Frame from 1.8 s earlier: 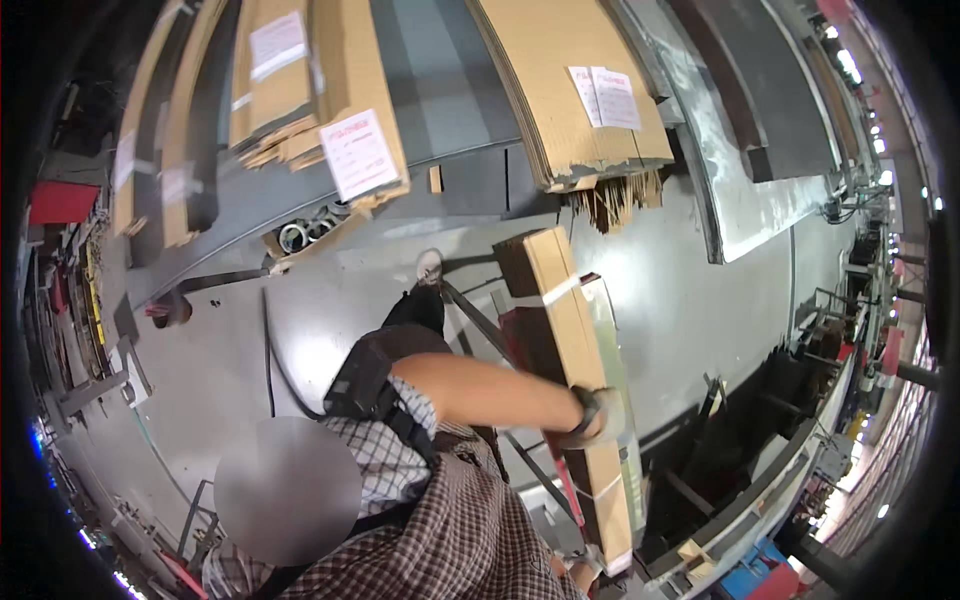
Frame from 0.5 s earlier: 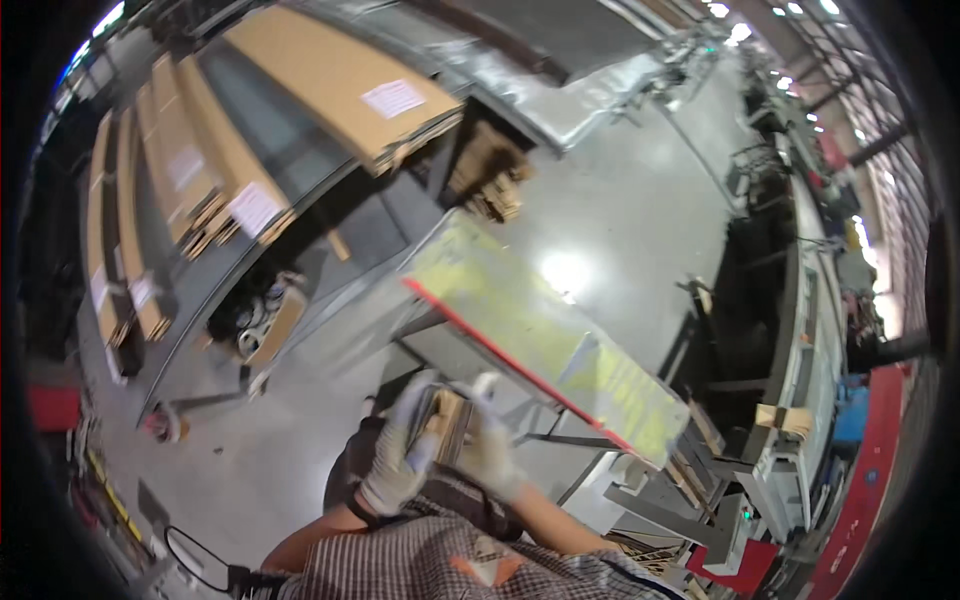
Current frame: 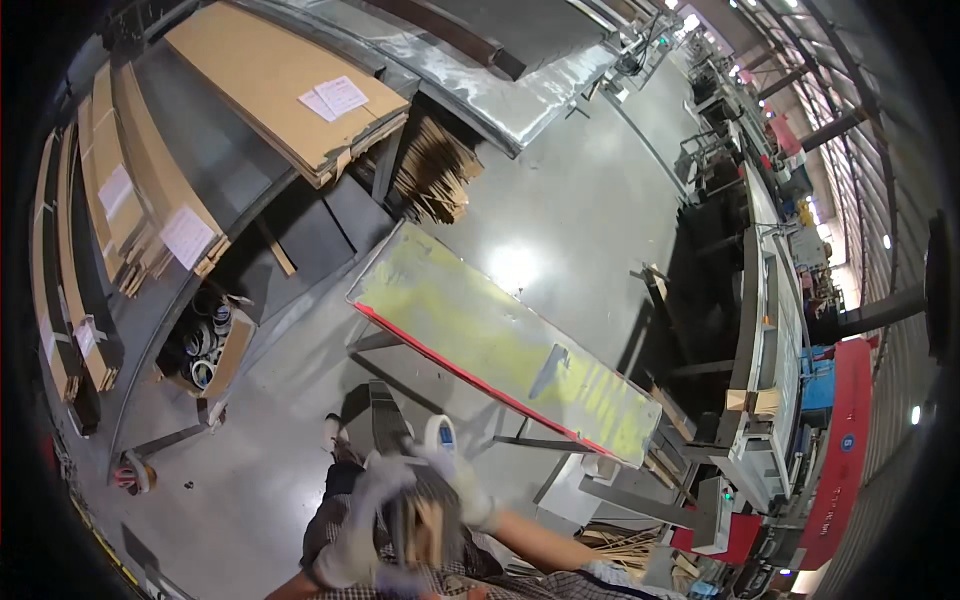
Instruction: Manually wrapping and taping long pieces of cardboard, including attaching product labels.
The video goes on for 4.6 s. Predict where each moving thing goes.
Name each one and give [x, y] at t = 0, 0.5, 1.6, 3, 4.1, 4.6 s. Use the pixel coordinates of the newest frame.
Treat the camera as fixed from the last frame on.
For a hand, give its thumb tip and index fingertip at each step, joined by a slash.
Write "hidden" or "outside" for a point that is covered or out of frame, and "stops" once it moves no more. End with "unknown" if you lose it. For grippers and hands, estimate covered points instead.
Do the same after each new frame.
taped bundle of long cardboard strips: [417, 502] [375, 466] [392, 288] [250, 138] stops
bundle of long cardboard strips: [255, 97] [255, 97] [255, 97] [255, 97] [284, 112] [310, 145]
roll of white tape: [439, 436] hidden hidden [425, 109] hidden [423, 149]
white label with red print: [318, 105] [318, 105] [318, 105] [294, 131] [314, 156] [349, 165]
left hand: [427, 597]/[416, 479] [413, 505]/[393, 436] [446, 329]/[449, 313] [280, 152]/[266, 161] [313, 183]/[319, 198] [359, 218]/[333, 226]
right hand: [407, 497]/[411, 448] [404, 459]/[402, 446] [638, 433]/[636, 431] [404, 149]/[399, 138] [357, 192]/[353, 204] [418, 180]/[409, 168]

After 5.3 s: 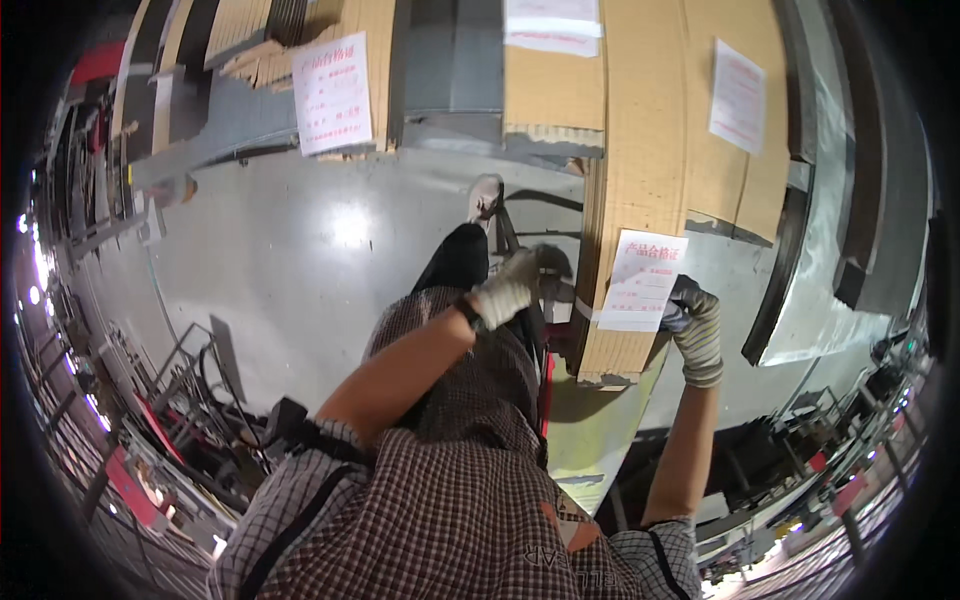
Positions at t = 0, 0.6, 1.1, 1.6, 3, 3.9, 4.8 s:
bundle of long cardboard strips: [642, 180] [643, 181] [623, 174] [618, 227] [623, 230] [614, 253] [619, 352]
roll of white tape: [678, 304] [540, 352] [661, 301] hidden [563, 344] hidden [680, 312]
white label with red print: [642, 280] [639, 282] [628, 277] [601, 463] hidden hidden hidden
left hand: [565, 278]/[565, 268] [530, 326]/[546, 310] [603, 339]/[585, 277] [592, 362]/[583, 302] [553, 340]/[553, 319] [609, 295]/[596, 258] [557, 302]/[549, 307]
right hand: [653, 305]/[662, 297] [569, 325]/[658, 298] [651, 297]/[651, 288] [635, 320]/[652, 335] [577, 334]/[661, 301] [636, 265]/[635, 271] [656, 315]/[670, 303]

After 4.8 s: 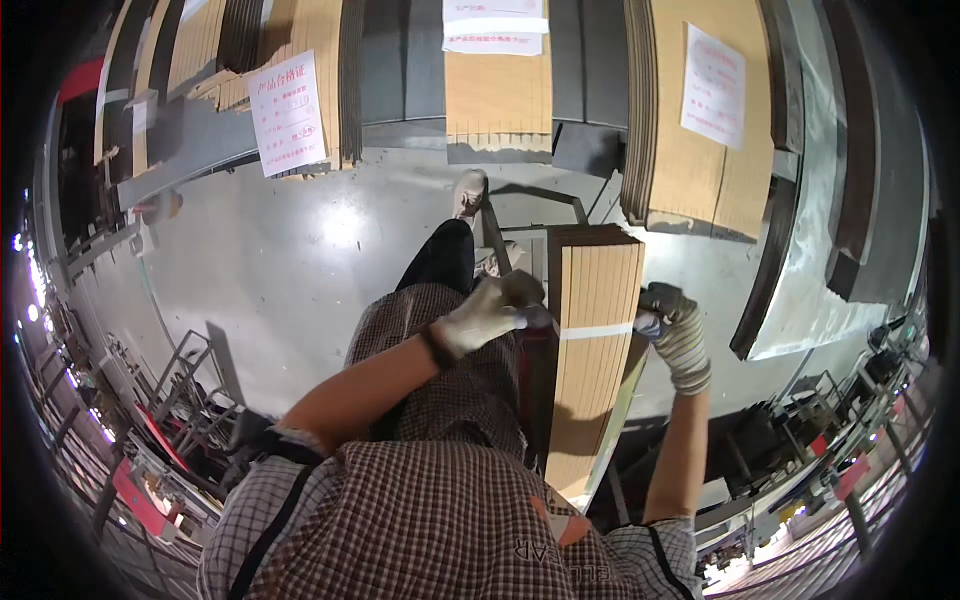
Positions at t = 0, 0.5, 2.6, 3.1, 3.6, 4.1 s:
bundle of long cardboard strips: [591, 352] [594, 327] [511, 554] [380, 546] [407, 466] [419, 460]
roll of white tape: [654, 310] hidden hidden [458, 511] hidden hidden
white label with red print: hidden hidden [511, 589] [366, 517] [399, 458] [412, 437]
left hand: [530, 302]/[523, 306] [527, 295]/[533, 274] [416, 481]/[459, 458] [363, 554]/[384, 540] [386, 498]/[410, 478] [416, 449]/[443, 426]
right hand: [628, 315]/[643, 300] [557, 339]/[637, 319] [523, 562]/[564, 565] [427, 507]/[426, 472] [432, 444]/[434, 422] [455, 452]/[463, 431]

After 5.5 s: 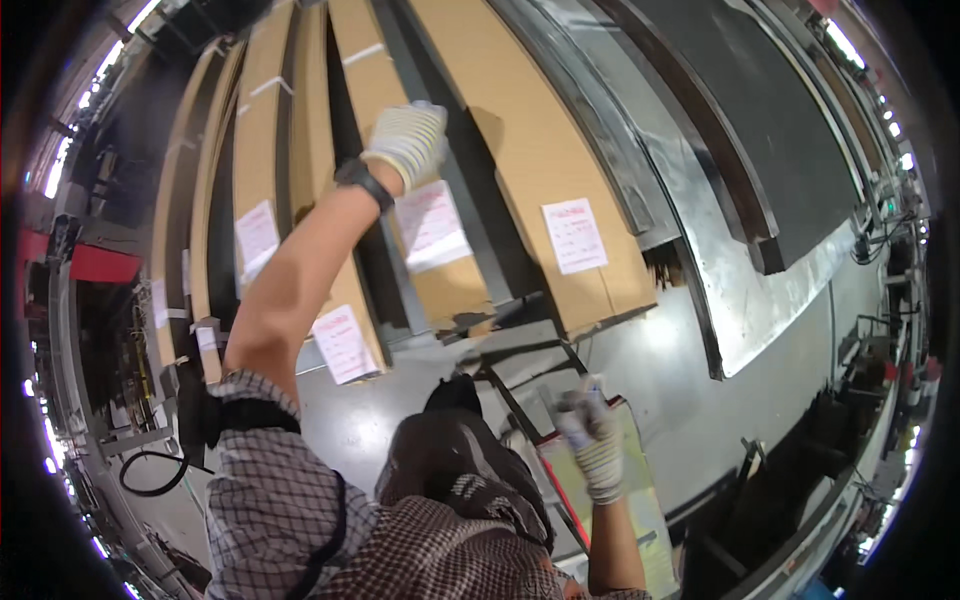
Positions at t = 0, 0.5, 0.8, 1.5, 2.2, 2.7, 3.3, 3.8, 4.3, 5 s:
bundle of long cardboard strips: [402, 180] [445, 152] stops
bundle of long cardboard strips: [518, 150] [518, 150] [518, 150] [557, 288] [595, 318] [591, 319] [573, 316] [585, 336] [603, 348] [603, 348]
roll of white tape: [588, 397] [640, 367] [663, 352] [652, 374] [667, 359] [667, 364] [668, 371] [654, 403] [637, 434] [662, 378]
white label with red print: [430, 225] [449, 233] stops
white label with red print: [574, 235] [576, 271] [550, 263] [579, 367] [616, 383] [615, 388] [600, 389] [626, 459] [659, 538] [659, 538]
left hand: [443, 143]/[441, 137] [593, 342]/[584, 300] [561, 291]/[547, 278] [602, 378]/[588, 362] [563, 423]/[561, 422] [576, 399]/[576, 384] [619, 417]/[592, 386] [610, 416]/[588, 378] [616, 464]/[605, 452] [614, 372]/[617, 351]
right hand: [566, 420]/[569, 404] [639, 441]/[639, 456] [627, 360]/[633, 351] [620, 418]/[625, 392] [657, 382]/[659, 365] [594, 430]/[633, 373] [647, 393]/[652, 385] [631, 407]/[659, 406] [651, 466]/[640, 452] [641, 381]/[649, 365]

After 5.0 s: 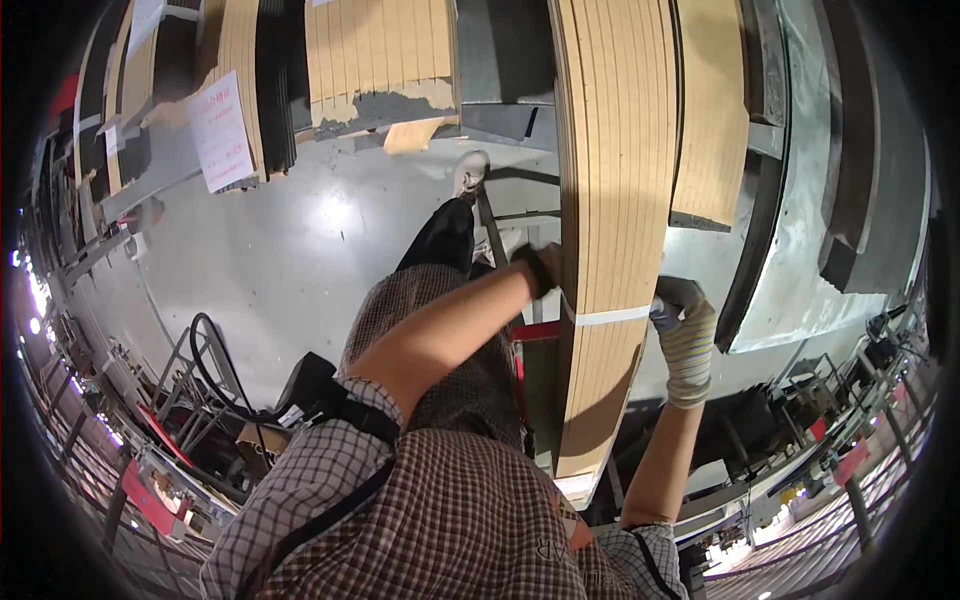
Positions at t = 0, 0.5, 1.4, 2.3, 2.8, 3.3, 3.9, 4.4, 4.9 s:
bundle of long cardboard strips: [615, 232] [618, 225] [594, 297] [609, 359] [606, 339] [585, 400] [571, 367] [524, 402] [447, 466]
roll of white tape: [667, 307] [597, 334] hidden [672, 316] [475, 321] [627, 347] hidden hidden hidden
white label with red print: [574, 489] hidden hidden hidden hidden hidden hidden [553, 572] [510, 543]
left hand: [608, 259]/[622, 232] [576, 348]/[571, 305] [599, 283]/[594, 256] [563, 298]/[564, 263] [503, 317]/[513, 304] [597, 303]/[631, 276] [600, 412]/[605, 397] [466, 454]/[532, 448] [421, 525]/[450, 481]
right hand: [640, 297]/[658, 279] [580, 343]/[669, 315] [613, 257]/[624, 252] [639, 322]/[654, 296] [565, 340]/[651, 319] [594, 364]/[604, 346] [663, 455]/[681, 446] [557, 557]/[564, 552] [431, 458]/[476, 425]

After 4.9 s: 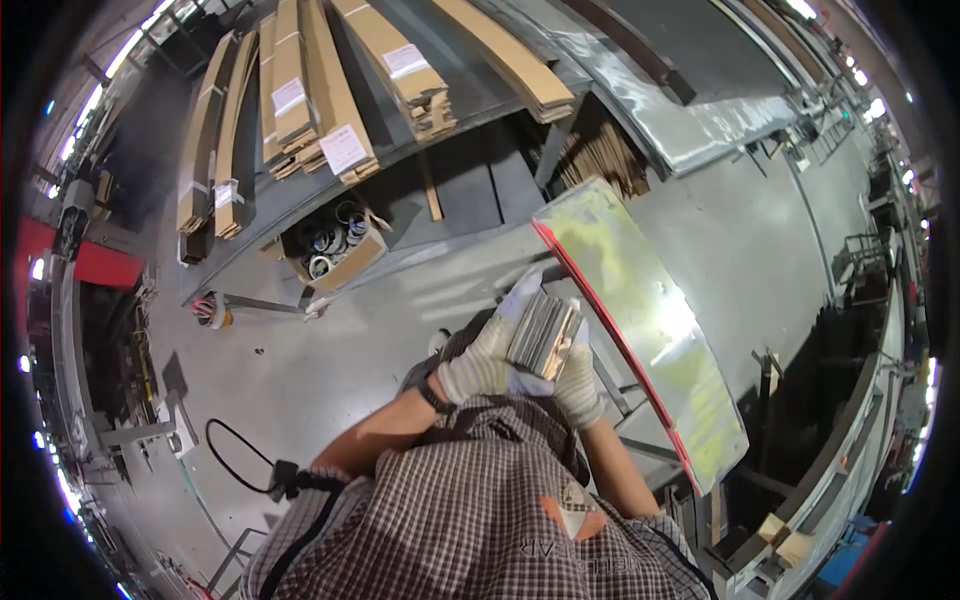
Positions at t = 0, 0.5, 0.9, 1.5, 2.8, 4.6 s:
bundle of long cardboard strips: [543, 336] [496, 337] [507, 363] [636, 307] [408, 46] [442, 70]
roll of white tape: hidden hidden hidden hidden [503, 179] [587, 158]
white label with red print: [680, 423] [558, 366] [470, 322] [634, 284] [466, 87] [432, 54]
white label with red print: [342, 148] [342, 148] [342, 148] [342, 148] [324, 178] [538, 130]
left hand: [549, 390]/[534, 280] [506, 350]/[482, 281] [504, 380]/[511, 322] [559, 349]/[579, 262] [317, 196]/[306, 201] [571, 164]/[560, 161]
right hand: [527, 343]/[549, 304] [498, 348]/[509, 315] [533, 348]/[519, 346] [655, 343]/[659, 330] [521, 155]/[503, 159] [596, 171]/[586, 161]

